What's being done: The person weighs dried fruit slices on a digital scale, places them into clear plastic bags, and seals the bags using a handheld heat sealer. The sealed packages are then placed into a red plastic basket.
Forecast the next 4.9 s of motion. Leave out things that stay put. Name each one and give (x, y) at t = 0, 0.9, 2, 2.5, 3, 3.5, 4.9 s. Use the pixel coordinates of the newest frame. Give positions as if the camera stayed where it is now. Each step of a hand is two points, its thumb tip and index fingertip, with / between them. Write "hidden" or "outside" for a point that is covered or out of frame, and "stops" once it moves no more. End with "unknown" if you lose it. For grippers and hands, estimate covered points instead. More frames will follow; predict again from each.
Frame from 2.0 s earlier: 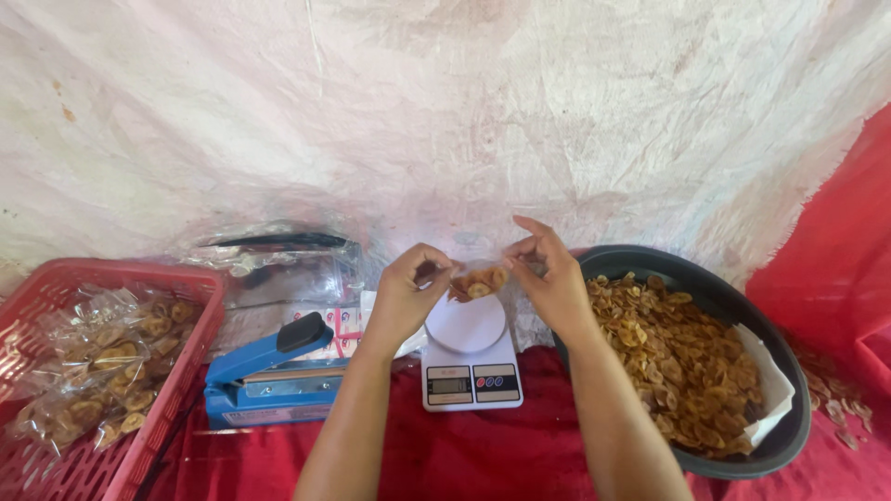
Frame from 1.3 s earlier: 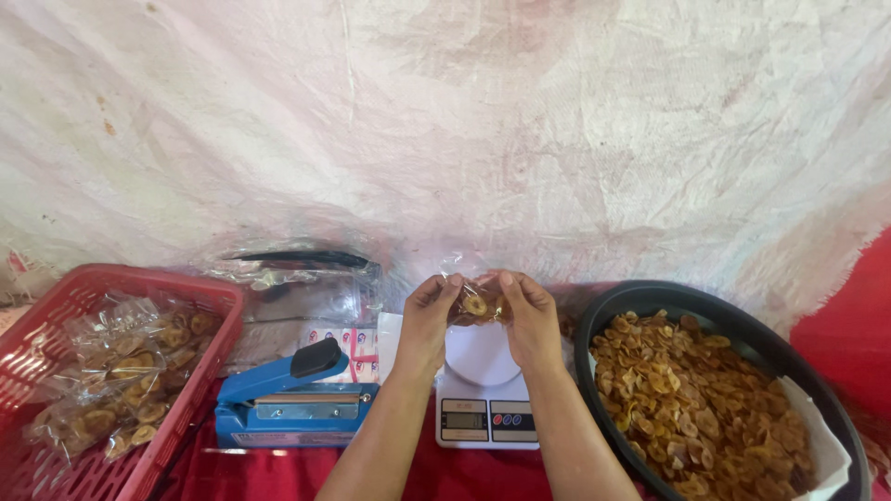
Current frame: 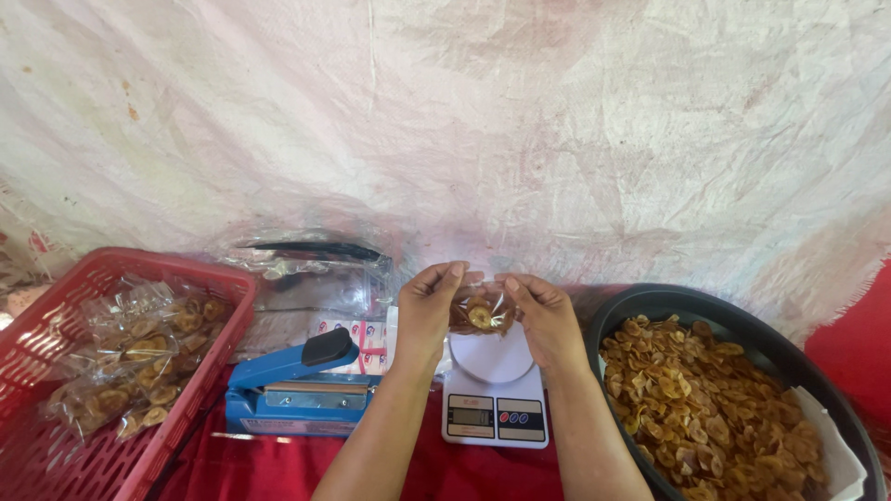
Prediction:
clear bag filled with fruit slices: (480, 306) hidden (282, 412) (286, 415) (290, 411) (287, 412) (293, 406)
left hand: (458, 268)/(467, 268) (402, 373)/(397, 349) (309, 418)/(300, 393) (309, 415)/(295, 399) (316, 417)/(274, 402) (318, 418)/(266, 404) (325, 417)/(265, 406)
right hand: (511, 283)/(500, 279) (432, 295)/(424, 294) (340, 416)/(318, 416) (336, 423)/(306, 406) (313, 409)/(275, 391) (304, 405)/(266, 388) (361, 364)/(341, 349)

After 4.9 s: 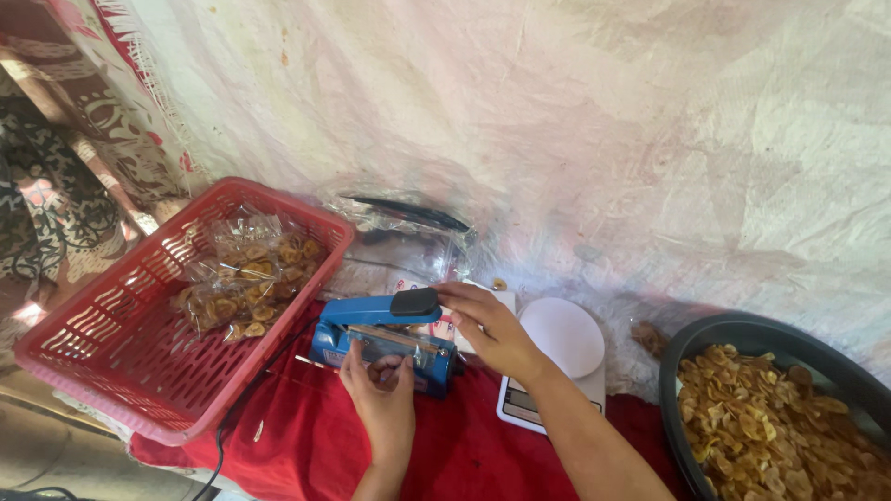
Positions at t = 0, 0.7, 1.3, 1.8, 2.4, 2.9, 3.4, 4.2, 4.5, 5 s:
clear bag filled with fruit slices: (381, 345) (385, 343) (383, 343) (389, 327) (389, 326) (390, 325) (392, 325) (383, 341) (385, 324) (385, 323)
right hand: (456, 322)/(440, 304) (435, 369)/(414, 337) (429, 327)/(414, 295) (434, 350)/(420, 325) (433, 356)/(422, 333) (436, 356)/(423, 331) (437, 352)/(424, 326) (429, 329)/(411, 308) (434, 346)/(419, 321) (432, 348)/(418, 324)

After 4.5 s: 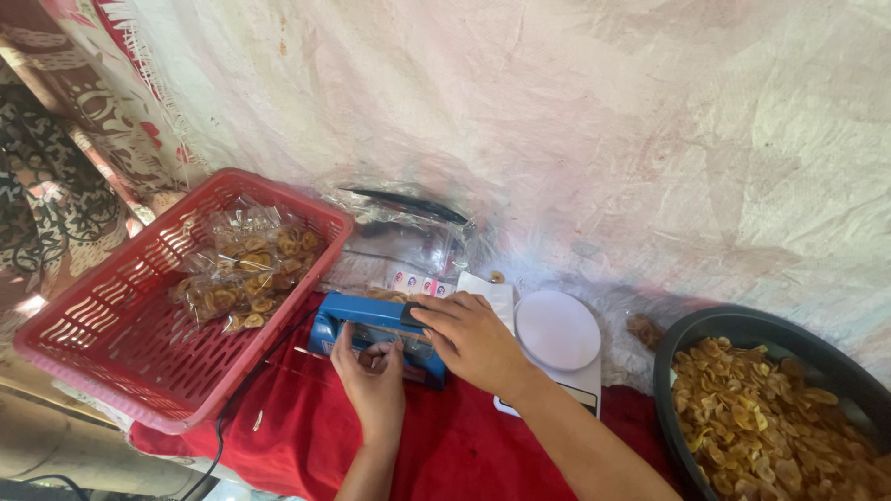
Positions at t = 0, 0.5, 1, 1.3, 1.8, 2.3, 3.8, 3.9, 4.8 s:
left hand: (398, 344)/(351, 321) (396, 346)/(347, 322) (395, 345)/(346, 320) (395, 349)/(344, 323) (396, 350)/(341, 323) (391, 353)/(343, 328) (384, 341)/(396, 348) stops

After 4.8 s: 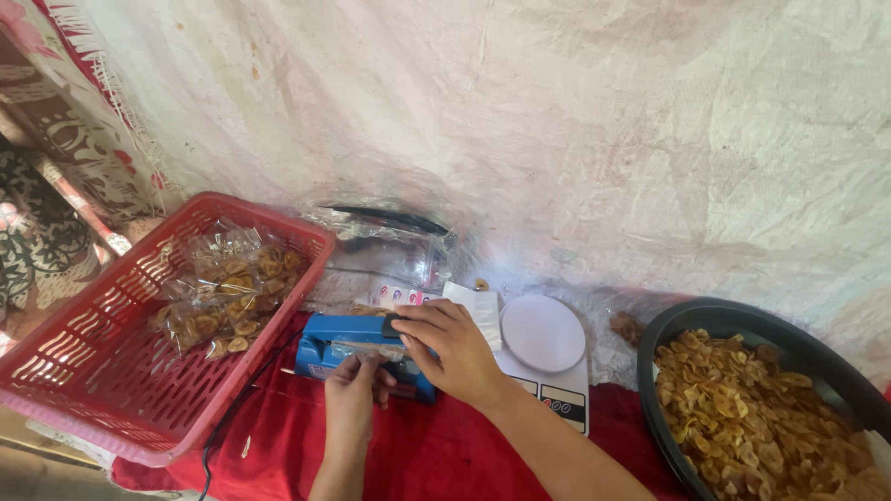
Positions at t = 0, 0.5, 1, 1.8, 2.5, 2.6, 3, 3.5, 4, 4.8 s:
clear bag filled with fruit slices: (369, 348) (460, 341) (538, 341) (538, 358) (247, 256) stops
empty clear plastic bag: hidden hidden hidden hidden hidden hidden hidden hidden (477, 326) (541, 327)
left hand: (372, 353)/(384, 360) (459, 332)/(467, 341) (524, 335)/(511, 304) (526, 333)/(539, 331) (205, 228)/(137, 217) (237, 267)/(180, 257) (475, 367)/(480, 353) (466, 350)/(469, 345) (459, 345)/(469, 326) (496, 337)/(523, 361)
right hand: (405, 339)/(395, 320) (467, 368)/(455, 322) (533, 344)/(519, 329) (539, 359)/(525, 341) (508, 366)/(504, 359) (501, 371)/(496, 361) (485, 357)/(485, 336) (493, 357)/(487, 345) (495, 351)/(487, 339) (575, 323)/(558, 314)

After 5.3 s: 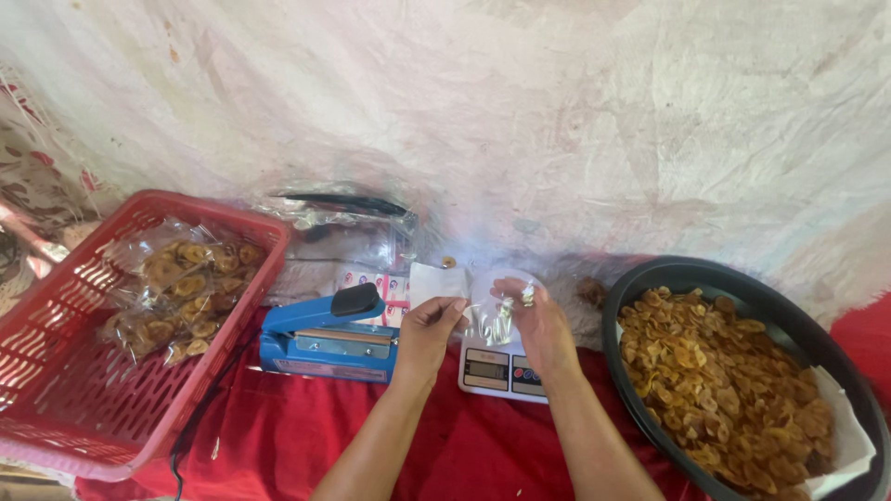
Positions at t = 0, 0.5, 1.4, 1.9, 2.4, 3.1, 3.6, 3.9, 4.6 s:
empty clear plastic bag: (490, 315) (498, 310) (524, 305) (540, 309) (553, 313) stops
left hand: (460, 305)/(465, 308) (475, 313)/(480, 311) (526, 285)/(522, 292) (550, 313)/(559, 310) (562, 298)/(575, 287) stops
right hand: (537, 290)/(511, 282) (532, 294)/(524, 292) (535, 301)/(546, 282) (611, 310)/(604, 299) (676, 305)/(670, 297) (675, 302)/(669, 295) (645, 308)/(645, 309) (664, 301)/(655, 301) (679, 301)/(670, 298)

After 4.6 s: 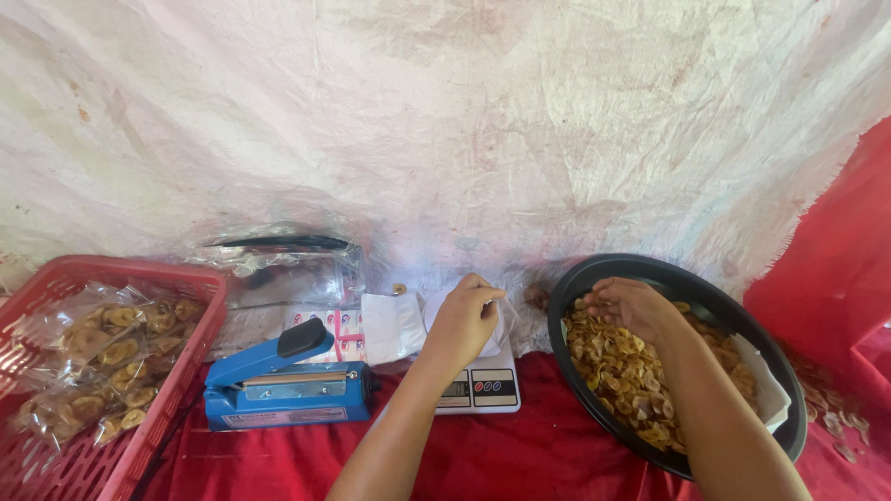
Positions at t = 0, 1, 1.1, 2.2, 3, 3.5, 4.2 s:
empty clear plastic bag: (487, 317) (475, 303) (477, 299) (507, 317) (509, 314) (511, 303) (513, 311)
left hand: (492, 306)/(503, 294) (478, 291)/(486, 280) (474, 290)/(484, 279) (510, 319)/(515, 298) (493, 316)/(508, 310) (494, 313)/(500, 287) (501, 323)/(507, 293)
right hand: (604, 291)/(596, 291) (615, 353)/(617, 325) (618, 386)/(623, 326) (588, 322)/(589, 323) (525, 305)/(518, 296) (602, 360)/(586, 337) (585, 302)/(579, 298)

